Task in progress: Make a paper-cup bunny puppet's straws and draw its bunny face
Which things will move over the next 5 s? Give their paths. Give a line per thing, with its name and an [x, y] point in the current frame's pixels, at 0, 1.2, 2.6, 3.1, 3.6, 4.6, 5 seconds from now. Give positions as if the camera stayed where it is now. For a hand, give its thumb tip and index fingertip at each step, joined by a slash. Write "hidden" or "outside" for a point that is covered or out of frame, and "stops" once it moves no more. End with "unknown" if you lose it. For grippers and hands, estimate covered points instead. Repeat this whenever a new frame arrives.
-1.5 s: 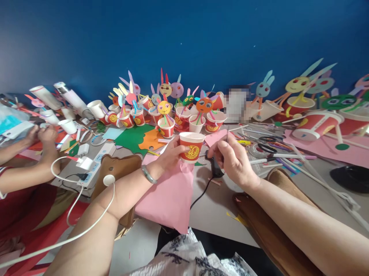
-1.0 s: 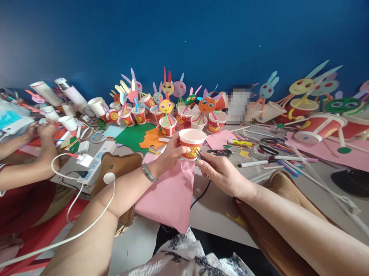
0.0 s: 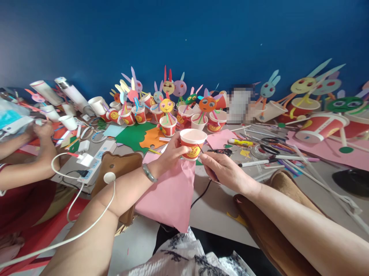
left hand: [193, 147]/[192, 135] [193, 140]/[192, 138] [197, 146]/[189, 144] [200, 147]/[190, 147] [199, 148]/[190, 149] stops

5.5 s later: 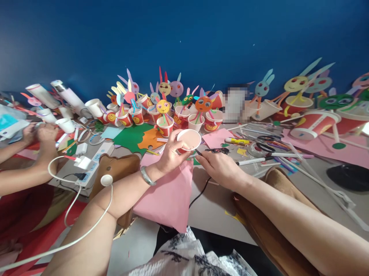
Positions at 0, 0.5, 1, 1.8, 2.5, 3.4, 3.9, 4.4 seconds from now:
red and white paper cup with yellow emblem: [189, 142] [188, 141] [189, 142] [190, 145] [193, 149] [190, 145] [186, 144] [191, 146]
small dark craft knife: [199, 153] [199, 153] [196, 156] [200, 154] [203, 153] [200, 154] [201, 153] [206, 147]
left hand: [194, 150]/[187, 152] [195, 150]/[188, 152] [194, 151]/[189, 152] [197, 153]/[190, 151] [198, 150]/[194, 146] [198, 152]/[193, 151] [192, 145]/[189, 143] [194, 144]/[196, 138]
right hand: [197, 155]/[205, 165] [197, 155]/[206, 165] [195, 153]/[207, 166] [197, 155]/[205, 167] [202, 152]/[210, 166] [201, 156]/[208, 166] [200, 152]/[208, 166] [203, 152]/[211, 158]

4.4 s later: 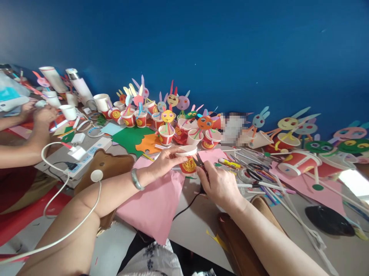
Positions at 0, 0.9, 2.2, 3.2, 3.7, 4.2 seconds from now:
left hand: [190, 158]/[193, 152] [191, 160]/[191, 155] [192, 163]/[190, 166] [192, 159]/[192, 157] [192, 160]/[191, 159] [192, 161]/[189, 164]

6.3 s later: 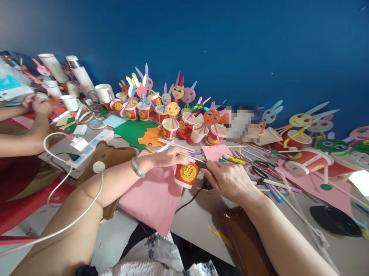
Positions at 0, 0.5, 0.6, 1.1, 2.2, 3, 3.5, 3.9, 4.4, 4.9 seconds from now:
red and white paper cup with yellow emblem: [187, 172] [187, 174] [187, 175] [186, 176] [187, 174] [187, 176] [192, 169] [193, 159] stops
left hand: [191, 162]/[191, 163] [190, 165]/[190, 165] [190, 165]/[189, 166] [189, 165]/[191, 168] [190, 164]/[191, 165] [191, 165]/[189, 166] [191, 161]/[197, 160] [195, 155]/[197, 153] [195, 157]/[196, 157] [194, 162]/[192, 161]

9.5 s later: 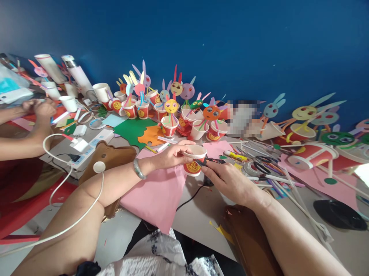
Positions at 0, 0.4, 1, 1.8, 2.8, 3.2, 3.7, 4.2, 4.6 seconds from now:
red and white paper cup with yellow emblem: [194, 160] [194, 162] [196, 161] [197, 161] [198, 157] [202, 154] [204, 153] [204, 156] [206, 155]

